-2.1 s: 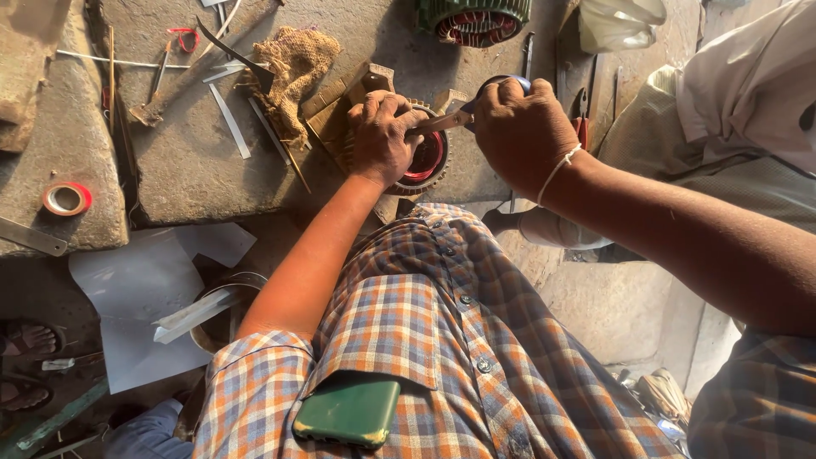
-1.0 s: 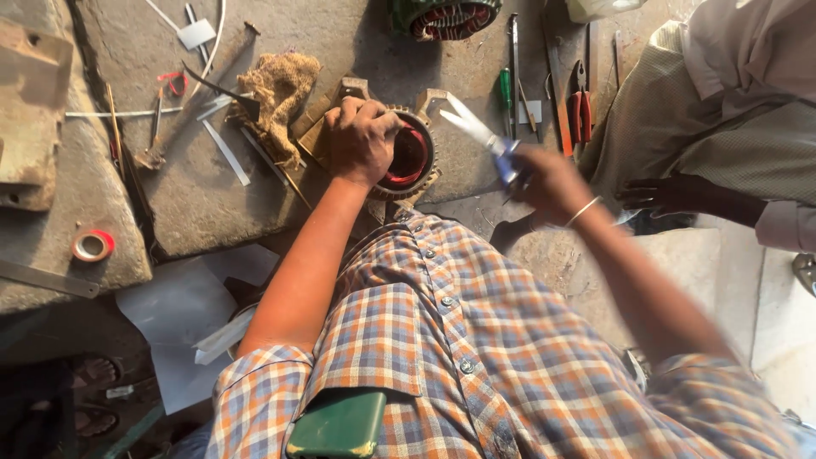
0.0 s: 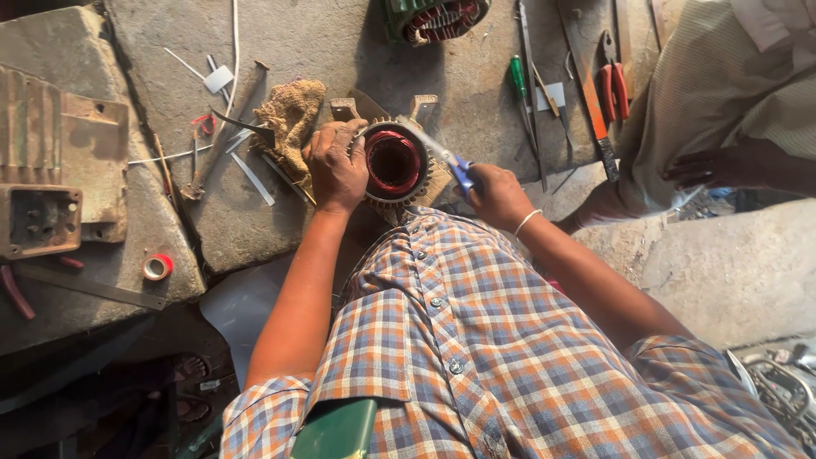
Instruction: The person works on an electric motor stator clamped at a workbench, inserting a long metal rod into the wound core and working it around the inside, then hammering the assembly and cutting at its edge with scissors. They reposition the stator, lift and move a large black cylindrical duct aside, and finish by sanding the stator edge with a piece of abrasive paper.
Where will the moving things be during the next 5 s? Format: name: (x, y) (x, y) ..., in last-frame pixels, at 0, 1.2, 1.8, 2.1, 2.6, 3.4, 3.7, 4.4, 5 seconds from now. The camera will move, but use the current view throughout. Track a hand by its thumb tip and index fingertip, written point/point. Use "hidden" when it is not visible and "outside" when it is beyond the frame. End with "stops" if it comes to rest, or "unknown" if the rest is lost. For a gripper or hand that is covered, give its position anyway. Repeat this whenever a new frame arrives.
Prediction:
blue-handled scissors: (451, 162) (439, 120) (442, 126) (446, 125) (443, 116) (434, 116) (426, 116) (415, 108) (399, 111)
left hand: (362, 139)/(364, 123) (393, 149)/(387, 129) (397, 150)/(394, 135) (398, 149)/(396, 138) (395, 151)/(394, 137) (380, 156)/(369, 146) (381, 161)/(366, 145) (383, 163)/(362, 138) (365, 149)/(367, 148)
right hand: (457, 192)/(466, 183) (465, 129)/(466, 103) (471, 136)/(472, 112) (473, 135)/(476, 112) (472, 122)/(471, 101) (461, 121)/(461, 98) (455, 118)/(456, 97) (444, 102)/(438, 83) (436, 94)/(417, 79)

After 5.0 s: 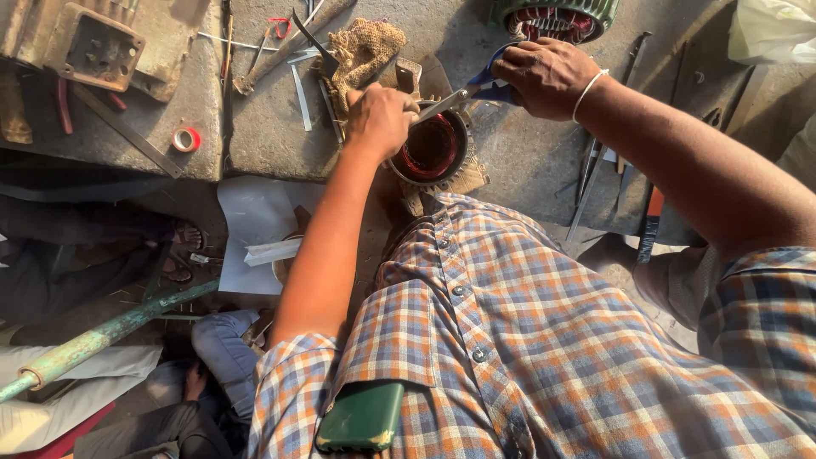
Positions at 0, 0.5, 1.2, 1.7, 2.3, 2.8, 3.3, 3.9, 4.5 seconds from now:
blue-handled scissors: (464, 93) (452, 101) (560, 82) (539, 92) (501, 101) (479, 98) (479, 90) (505, 93) (511, 104)
small finned motor stator with red windings: (426, 145) (422, 153) (456, 145) (462, 144) (453, 147) stops
left hand: (414, 116)/(417, 116) (408, 121)/(407, 120) (490, 174)/(472, 146) (504, 171)/(486, 152) (493, 175)/(477, 158) (494, 175)/(479, 159) (491, 174)/(475, 162) stops
right hand: (508, 92)/(496, 68) (487, 99)/(480, 77) (621, 78)/(614, 49) (604, 61)/(624, 43) (558, 67)/(568, 56) (531, 50)/(553, 41) (528, 60)/(541, 39) (560, 57)/(578, 46) (566, 76)/(587, 68)

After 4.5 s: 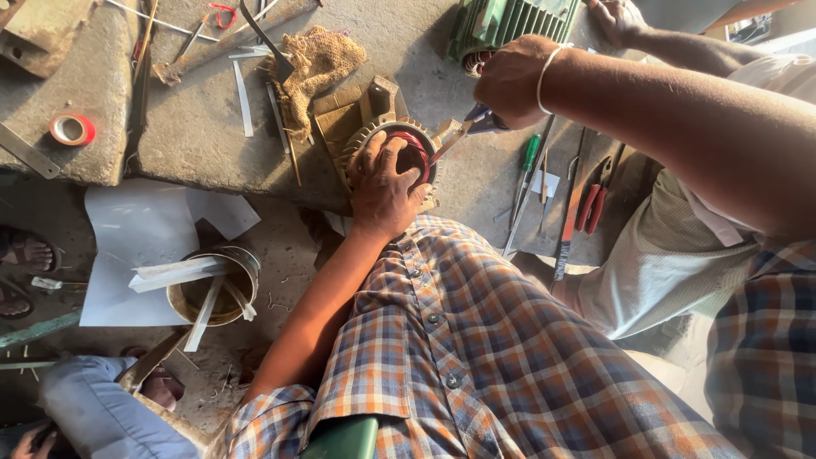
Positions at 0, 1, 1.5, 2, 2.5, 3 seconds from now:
blue-handled scissors: (465, 128) (523, 166) (506, 179) (506, 179) (508, 171) (511, 166)
small finned motor stator with red windings: (394, 159) (378, 171) (378, 177) (409, 160) (413, 128) (413, 128)
left hand: (429, 190)/(416, 175) (318, 174)/(298, 156) (334, 181)/(323, 162) (400, 62)/(400, 58) (235, 250)/(224, 239) (349, 350)/(340, 339)
right hand: (506, 109)/(523, 105) (520, 180)/(527, 170) (460, 118)/(455, 104) (416, 248)/(410, 230) (501, 196)/(509, 177) (502, 168)/(507, 173)

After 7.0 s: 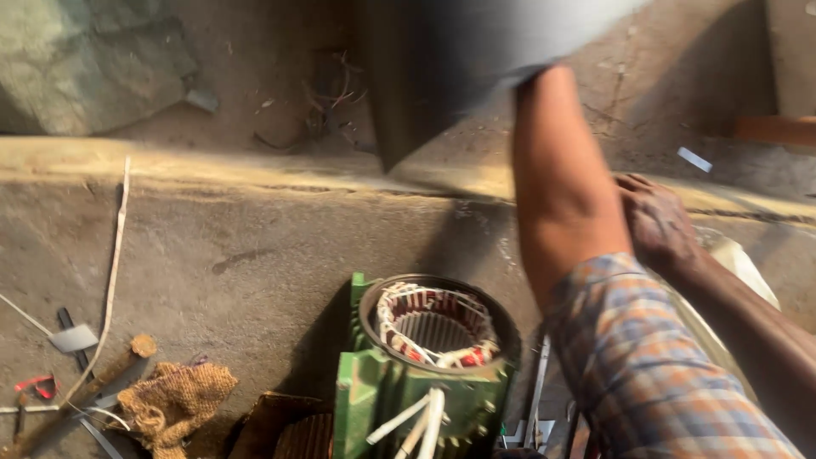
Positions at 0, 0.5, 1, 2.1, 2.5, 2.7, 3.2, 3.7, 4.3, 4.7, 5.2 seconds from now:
small finned motor stator with red windings: (306, 440) (306, 440) outside outside stops
large roll of dark grey sheet: hidden (498, 16) outside outside outside outside outside outside outside (37, 401) (52, 404)

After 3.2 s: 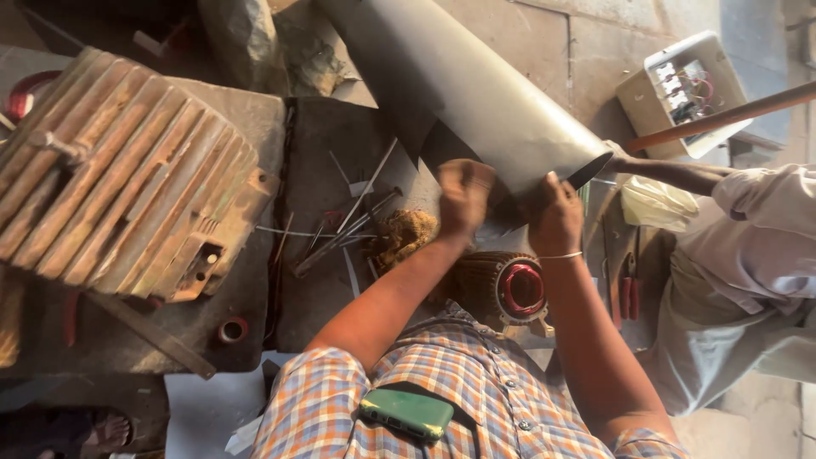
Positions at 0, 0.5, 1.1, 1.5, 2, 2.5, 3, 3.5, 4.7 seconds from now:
blue-handled scissors: (545, 309) (545, 309) (545, 309) (545, 309) (545, 309) (593, 312) (534, 223) (462, 117) (430, 140)
large roll of dark grey sheet: (465, 102) (471, 109) (451, 140) (402, 166) (413, 158) (432, 141) (448, 136) stops
left hand: (476, 160)/(464, 158) (400, 108)/(406, 103) (353, 129)/(371, 118) (332, 136)/(342, 137) (334, 141)/(340, 143) (374, 167)/(378, 167) (396, 174)/(405, 177) (403, 181)/(411, 183) (404, 181)/(406, 182)
right hand: (557, 179)/(550, 188) (581, 170)/(574, 176) (495, 228)/(492, 242) (625, 332)/(619, 340) (562, 330)/(571, 320) (590, 319)/(587, 322) (642, 121)/(644, 137) (481, 88)/(503, 110) (452, 118)/(470, 130)

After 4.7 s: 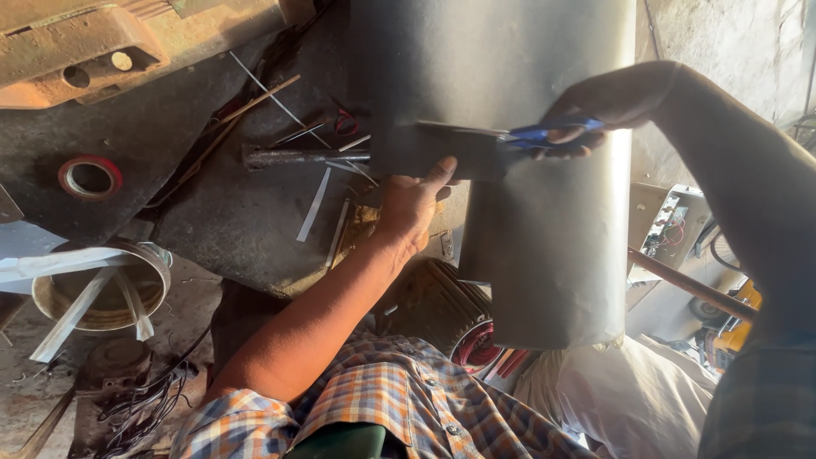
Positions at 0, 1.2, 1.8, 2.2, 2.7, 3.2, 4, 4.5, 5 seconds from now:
blue-handled scissors: (506, 135) (414, 118) (251, 184) stops
large roll of dark grey sheet: (516, 128) (538, 139) (538, 139) (543, 147) (534, 121) (528, 83) (564, 148) (579, 239) hidden
small rectangular piece of dark grey sheet: (440, 153) (400, 182) (211, 248) (174, 311) (288, 266) (396, 136) (524, 229) (541, 454) hidden
left hand: (450, 161)/(445, 157) (408, 204)/(389, 223) (229, 257)/(227, 251) (192, 313)/(195, 309) (304, 275)/(303, 263) (436, 125)/(453, 131) (492, 235)/(551, 200) (522, 423)/(619, 434) unknown
right hand: (550, 137)/(547, 159) (450, 152)/(444, 154) (366, 307)/(387, 278) (559, 241)/(618, 225) (587, 253)/(592, 234) (604, 161)/(578, 144) (557, 231)/(525, 174) (576, 328)/(522, 227) unknown

